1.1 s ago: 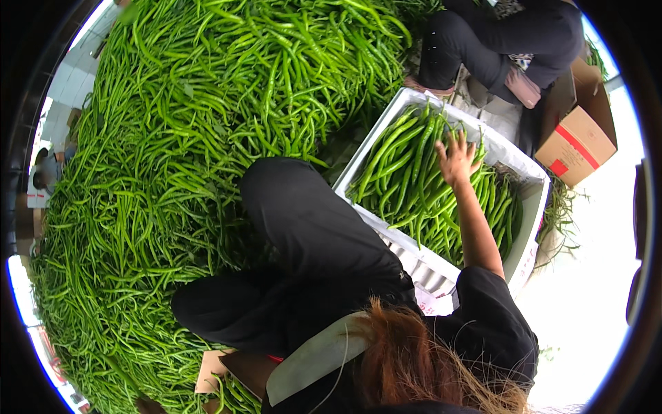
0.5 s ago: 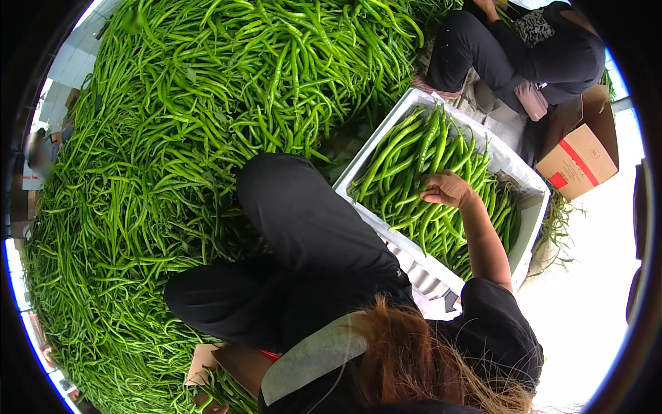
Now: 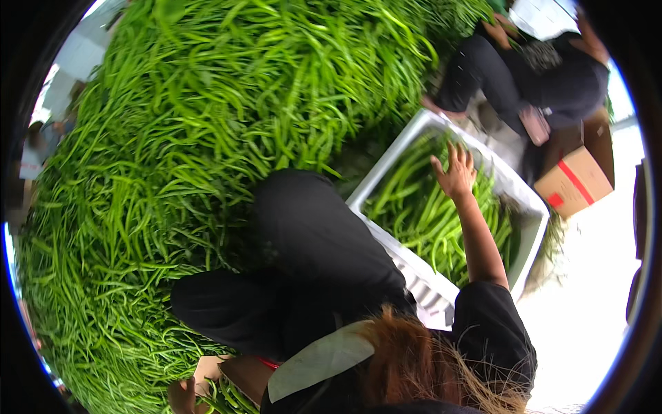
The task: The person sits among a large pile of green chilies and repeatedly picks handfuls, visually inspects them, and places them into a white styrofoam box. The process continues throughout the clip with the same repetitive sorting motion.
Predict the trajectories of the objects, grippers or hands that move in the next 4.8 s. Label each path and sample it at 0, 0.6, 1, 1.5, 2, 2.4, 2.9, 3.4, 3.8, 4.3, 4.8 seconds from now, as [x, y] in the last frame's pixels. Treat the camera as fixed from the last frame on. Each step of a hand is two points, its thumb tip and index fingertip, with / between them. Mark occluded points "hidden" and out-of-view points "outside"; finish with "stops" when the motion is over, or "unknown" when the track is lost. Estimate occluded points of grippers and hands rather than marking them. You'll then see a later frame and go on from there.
bunch of long green chilies: hidden hidden [218, 74] [218, 74] [218, 74] [211, 81] [173, 154] [167, 162] [160, 159] [158, 172] [150, 199]
left hand: [191, 381]/[186, 380] [175, 316]/[160, 303] [230, 184]/[224, 173] [205, 128]/[213, 125] [186, 137]/[194, 136] [181, 144]/[186, 140] [151, 148]/[172, 142] [166, 164]/[166, 158] [139, 159]/[152, 151] [139, 176]/[149, 163] [135, 185]/[148, 175]
right hand: [435, 162]/[451, 147] [423, 144]/[431, 122] [224, 98]/[227, 86] [235, 91]/[238, 81] [182, 98]/[207, 71] [196, 83]/[203, 81] [175, 172]/[184, 173] [165, 171]/[173, 175] [157, 161]/[160, 162] [152, 170]/[149, 170] [159, 199]/[163, 190]

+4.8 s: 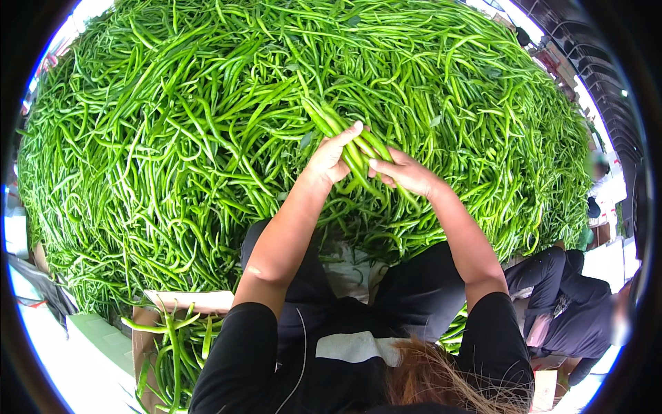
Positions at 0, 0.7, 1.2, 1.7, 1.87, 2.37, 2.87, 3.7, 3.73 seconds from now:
bunch of long green chilies: [350, 147] [335, 138] [289, 134] [298, 140] [319, 152] [338, 147] [336, 149] [331, 153] [331, 153]
single light green chili: hidden [356, 149] [367, 191] hidden hidden hidden hidden hidden hidden
left hand: [358, 125]/[367, 131] [307, 105]/[318, 101] [277, 116]/[271, 110] [289, 113]/[298, 106] [303, 124]/[313, 124] [341, 125]/[343, 140] [347, 137]/[345, 148] [352, 142]/[348, 151] [352, 142]/[348, 151]
right hand: [371, 162]/[364, 155] [381, 171]/[374, 160] [416, 217]/[402, 200] [327, 173]/[339, 151] [338, 179]/[346, 166] [422, 117]/[434, 120] [413, 123]/[432, 122] [432, 126]/[443, 115] [430, 128]/[442, 117]

